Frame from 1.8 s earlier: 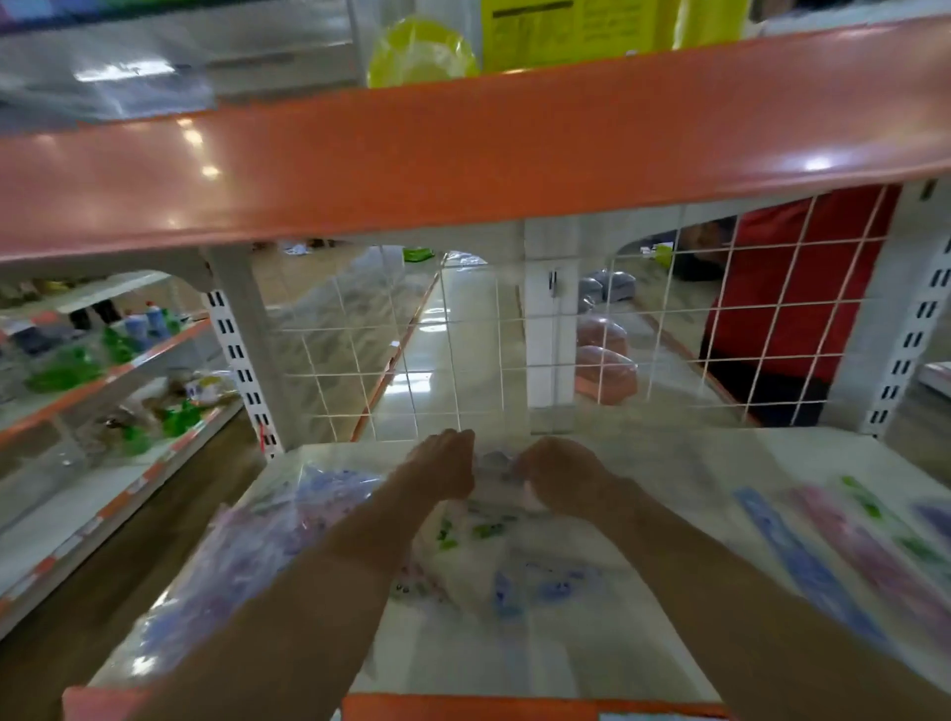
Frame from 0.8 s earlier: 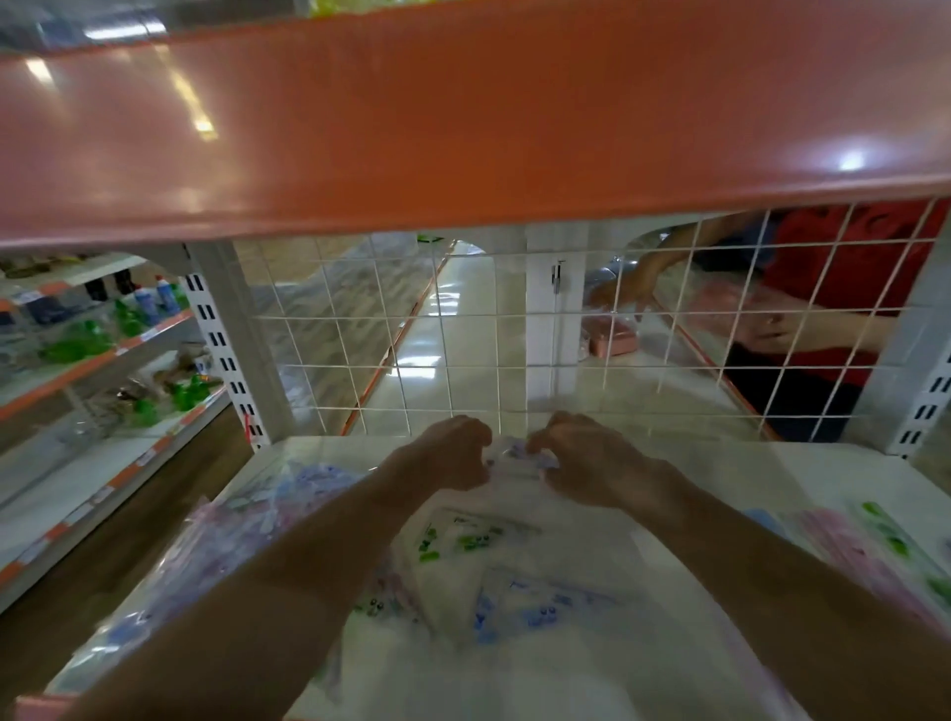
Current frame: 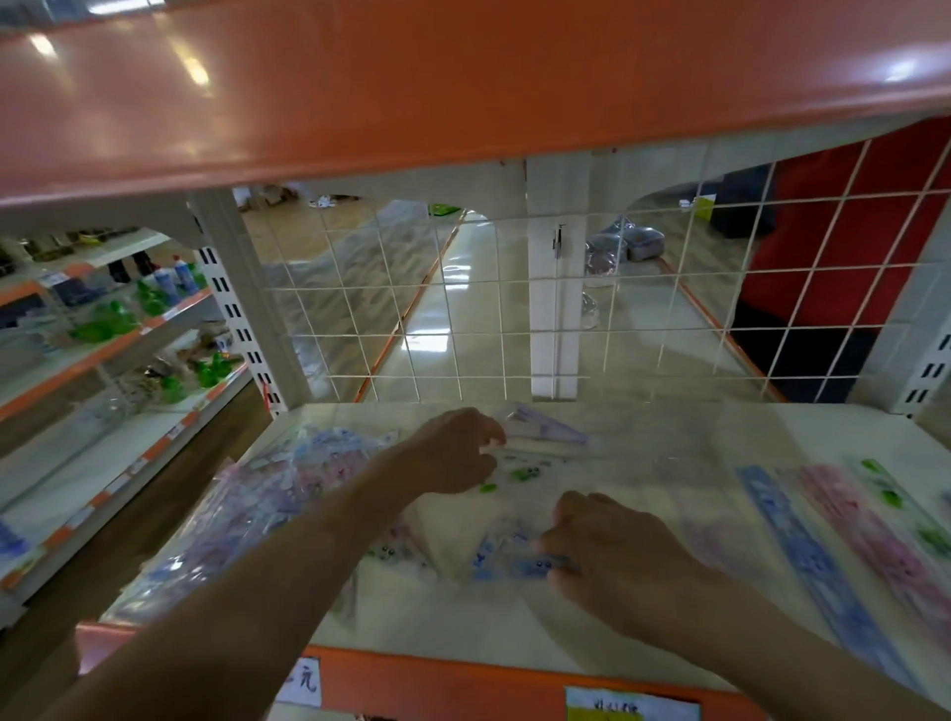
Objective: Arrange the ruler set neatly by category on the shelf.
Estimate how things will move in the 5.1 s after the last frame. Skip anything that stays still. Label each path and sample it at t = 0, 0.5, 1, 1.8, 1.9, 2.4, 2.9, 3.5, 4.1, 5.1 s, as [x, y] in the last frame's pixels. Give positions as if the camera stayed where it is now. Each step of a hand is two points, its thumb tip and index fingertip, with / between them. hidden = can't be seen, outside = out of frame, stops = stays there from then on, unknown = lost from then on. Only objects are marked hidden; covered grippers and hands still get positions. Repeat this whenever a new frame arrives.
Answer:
purple triangle ruler: hidden hidden [331, 482] [397, 472] [408, 458] [526, 413] [522, 431] [522, 431] hidden hidden
purple triangle ruler: hidden hidden hidden hidden hidden hidden [312, 507] [305, 516] [470, 424] [538, 426]
left hand: [496, 453]/[507, 432] [306, 466]/[331, 448] [265, 526]/[243, 495] [256, 542]/[280, 499] [259, 542]/[278, 495] [282, 535]/[275, 498] [272, 541]/[274, 494] [265, 504]/[277, 494] [407, 424]/[422, 426] [248, 488]/[260, 474]
right hand: [537, 547]/[521, 528] [470, 522]/[457, 503] [326, 476]/[372, 464] [425, 467]/[410, 475] [440, 460]/[419, 459] [556, 397]/[551, 402] [349, 521]/[352, 507] [348, 499]/[336, 517] [503, 425]/[491, 410] [357, 491]/[392, 470]

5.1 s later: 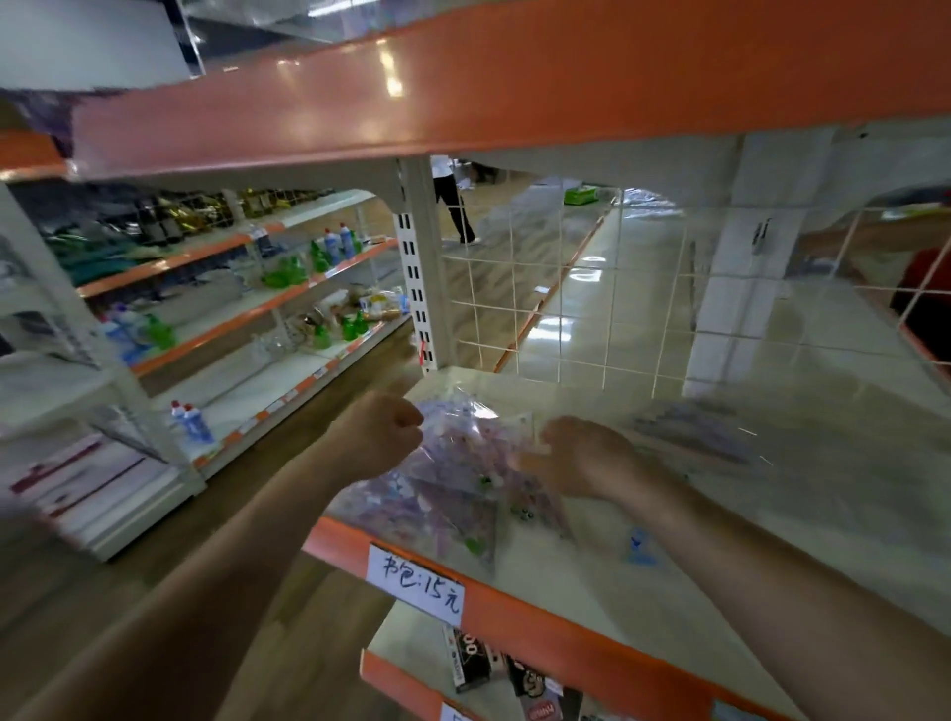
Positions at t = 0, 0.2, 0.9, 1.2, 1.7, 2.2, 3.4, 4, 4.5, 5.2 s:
blue-print long triangle ruler: [640, 546] [640, 546] [640, 546] [640, 546] [640, 546] [709, 547] [733, 535] [712, 531] [696, 527] [696, 527]
pink-print triangle ruler: hidden [478, 443] [518, 449] [588, 406] [776, 572] [692, 610] [687, 604] [711, 618] stops
left hand: [416, 427]/[424, 418] [409, 442]/[406, 422] [469, 425]/[477, 414] [536, 405]/[546, 402] [674, 546]/[674, 520] [680, 504]/[671, 480] [716, 527]/[701, 488] [463, 422]/[474, 408] [466, 478]/[466, 454] [494, 420]/[501, 420]
right hand: [506, 453]/[534, 442] [483, 475]/[520, 450] [560, 464]/[555, 474] [634, 423]/[627, 394] [849, 569]/[828, 576] [750, 621]/[722, 583] [759, 611]/[730, 599] [528, 467]/[541, 484] [490, 466]/[512, 466] [531, 401]/[523, 414]

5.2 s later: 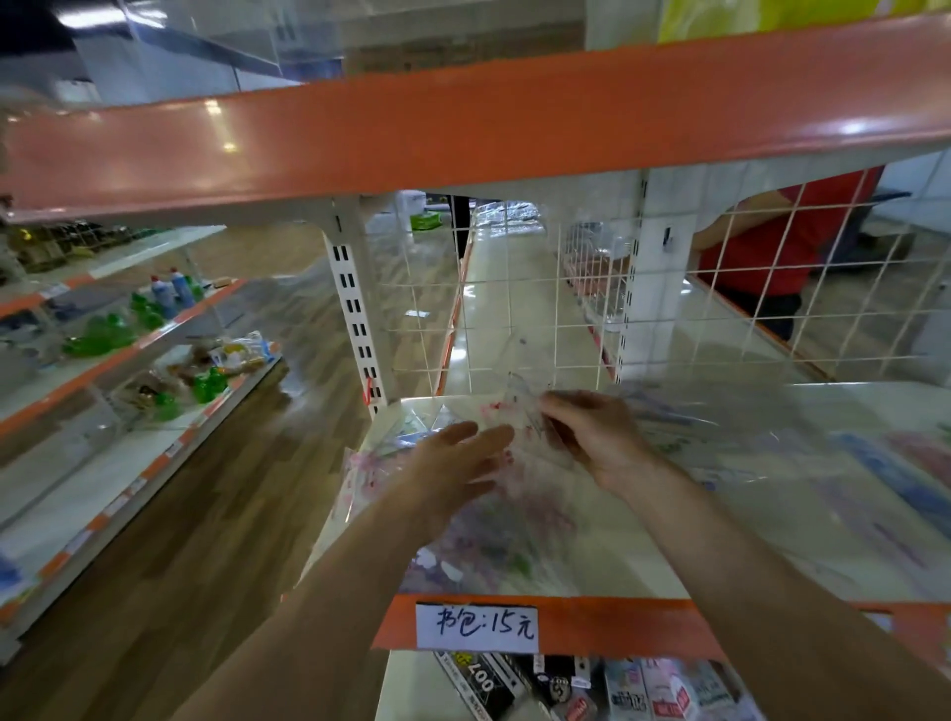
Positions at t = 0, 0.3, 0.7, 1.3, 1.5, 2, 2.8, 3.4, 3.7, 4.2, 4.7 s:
purple triangle ruler: [529, 412] [517, 384] [679, 379] [665, 391] [663, 397] hidden hidden hidden hidden [659, 404] [659, 404]
small clear triangle ruler: hidden hidden hidden hidden hidden [660, 388] [542, 393] [542, 409] stops
pink-print triangle ruler: [498, 431] [459, 421] [507, 424] [549, 426] [551, 427] [571, 431] [449, 409] [482, 405] [528, 390] [643, 431] [689, 548]
left hand: [512, 434]/[500, 435] [484, 434]/[493, 431] [558, 419]/[567, 413] [622, 419]/[637, 415] [622, 421]/[637, 415] [647, 416]/[657, 415] [486, 397]/[498, 399] [513, 398]/[521, 390] [548, 380]/[552, 379] [653, 431]/[663, 434] [727, 555]/[685, 514]
right hand: [532, 409]/[536, 422] [543, 407]/[532, 413] [705, 408]/[691, 406] [702, 386]/[686, 373] [700, 393]/[687, 405] [690, 412]/[690, 407] [589, 391]/[577, 371] [571, 387]/[557, 382] [589, 386]/[574, 375] [710, 452]/[705, 431] [770, 569]/[755, 533]

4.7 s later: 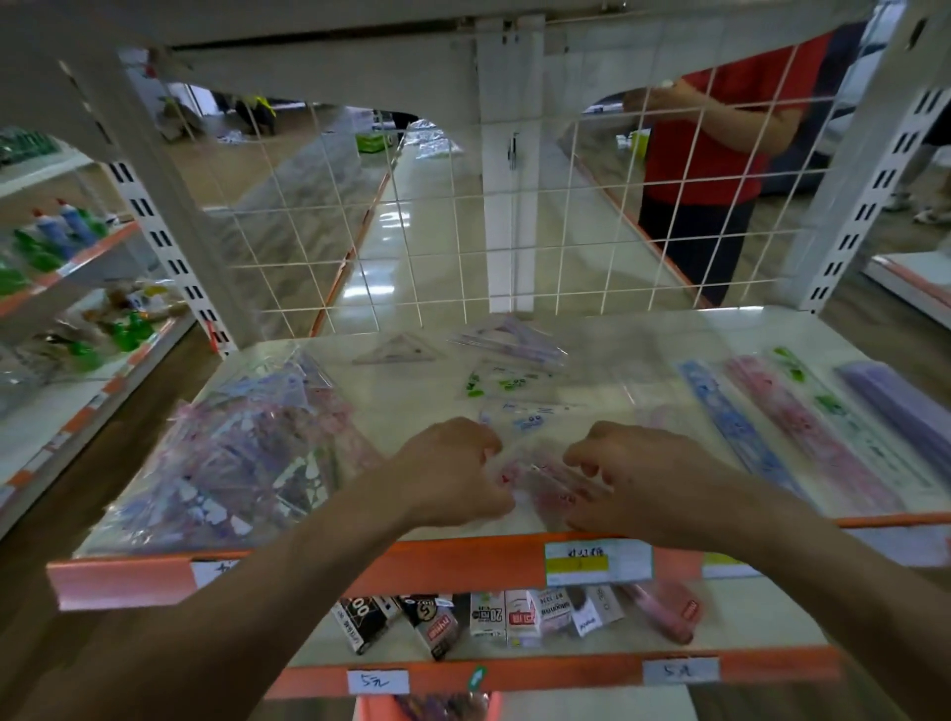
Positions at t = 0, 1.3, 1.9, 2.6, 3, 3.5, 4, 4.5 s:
pink-print triangle ruler: [542, 479] hidden hidden [556, 494] stops
pink straight ruler: [342, 438] [342, 438] [316, 444] [253, 416] [337, 391] [387, 362] [433, 385] [679, 401]
green-print triangle ruler: hidden hidden hidden [365, 405] [407, 377] [469, 345] [501, 377] [501, 377]
purple triangle ruler: hidden hidden hidden hidden hidden [505, 330] [512, 348] [509, 338]
left hand: [521, 492]/[502, 451] [252, 399]/[264, 392] [287, 388]/[305, 391] [277, 388]/[294, 400] [373, 378]/[378, 362] [414, 325]/[432, 329] [445, 334]/[454, 337] [664, 354]/[668, 358]
right hand: [554, 503]/[560, 468] [383, 450]/[396, 437] [317, 447]/[315, 457] [360, 420]/[354, 439] [419, 380]/[411, 367] [512, 353]/[504, 331] [541, 370]/[538, 362] [703, 399]/[695, 365]

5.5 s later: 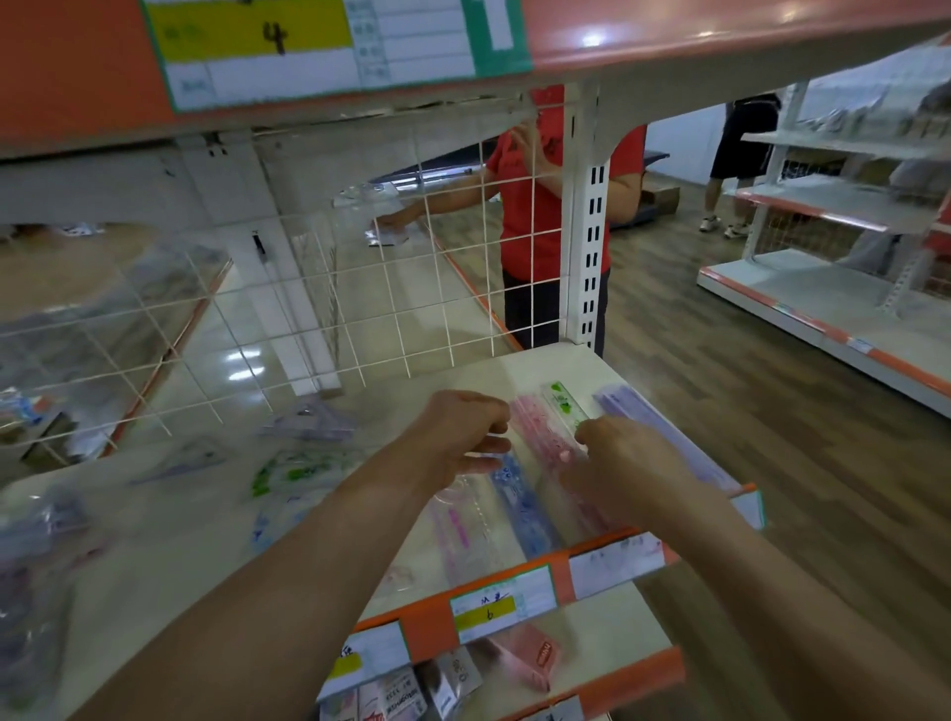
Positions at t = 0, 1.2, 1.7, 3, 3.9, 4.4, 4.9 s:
pink straight ruler: [556, 450] hidden hidden [356, 499] stops
small blue-print triangle ruler: hidden outside [34, 517] [191, 529] [255, 466] [188, 480] [197, 486]
clear rulers with white patterns: hidden hidden [6, 539] [133, 563] [135, 584] [127, 578] [101, 577]
left hand: [510, 418]/[514, 415] outside outside [133, 533]/[157, 515] [130, 542]/[145, 527] [117, 544]/[135, 523] [109, 550]/[105, 546]
right hand: [569, 448]/[574, 438] outside/[53, 512] [10, 542]/[77, 499] [199, 560]/[186, 542] [276, 494]/[263, 487] [208, 461]/[203, 471] [218, 461]/[216, 478]

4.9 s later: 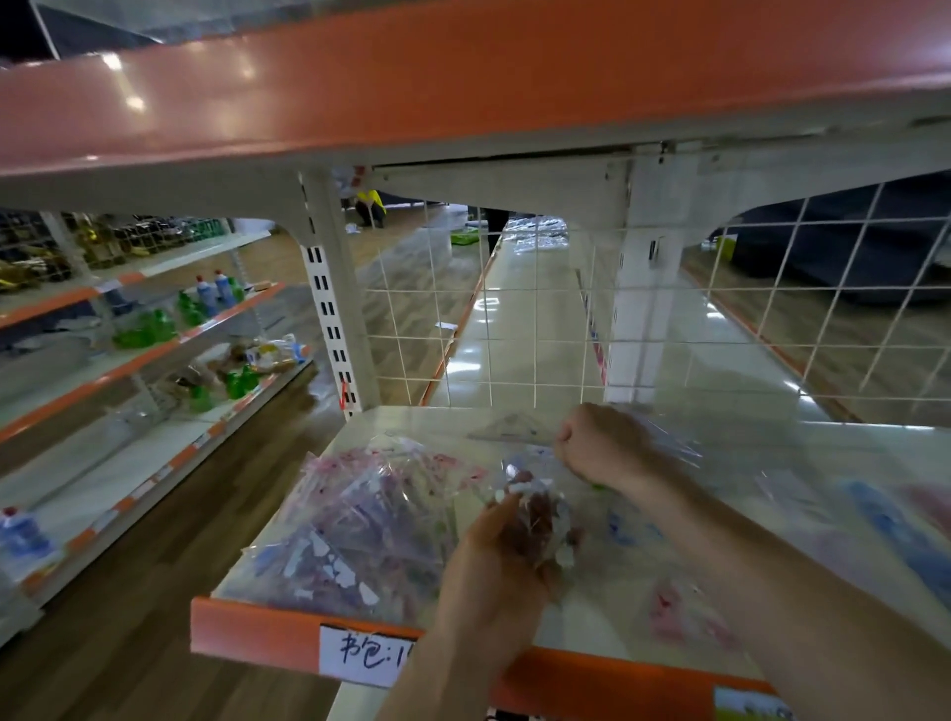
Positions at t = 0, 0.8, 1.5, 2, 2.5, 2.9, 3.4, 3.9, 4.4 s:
clear rulers with white patterns: [535, 516] [468, 501] [458, 501] [516, 488] [564, 544] [567, 558] [508, 508] [505, 508] [500, 514]
pink-print triangle ruler: [467, 479] [467, 479] [443, 432] [546, 433] [625, 512] [667, 570] [717, 616] stops
left hand: [534, 493]/[551, 490] [458, 486]/[473, 490] [446, 484]/[455, 492] [504, 464]/[524, 453] [586, 525]/[590, 510] [578, 511]/[597, 507] [498, 472]/[511, 462] [490, 474]/[506, 476] [490, 481]/[502, 480]
right hand: [568, 443]/[570, 457] [487, 455]/[481, 449] [437, 425]/[451, 435] [543, 454]/[539, 453] [646, 484]/[617, 427] [694, 542]/[671, 527] [645, 507]/[621, 502] [559, 474]/[559, 469] [606, 455]/[598, 462]

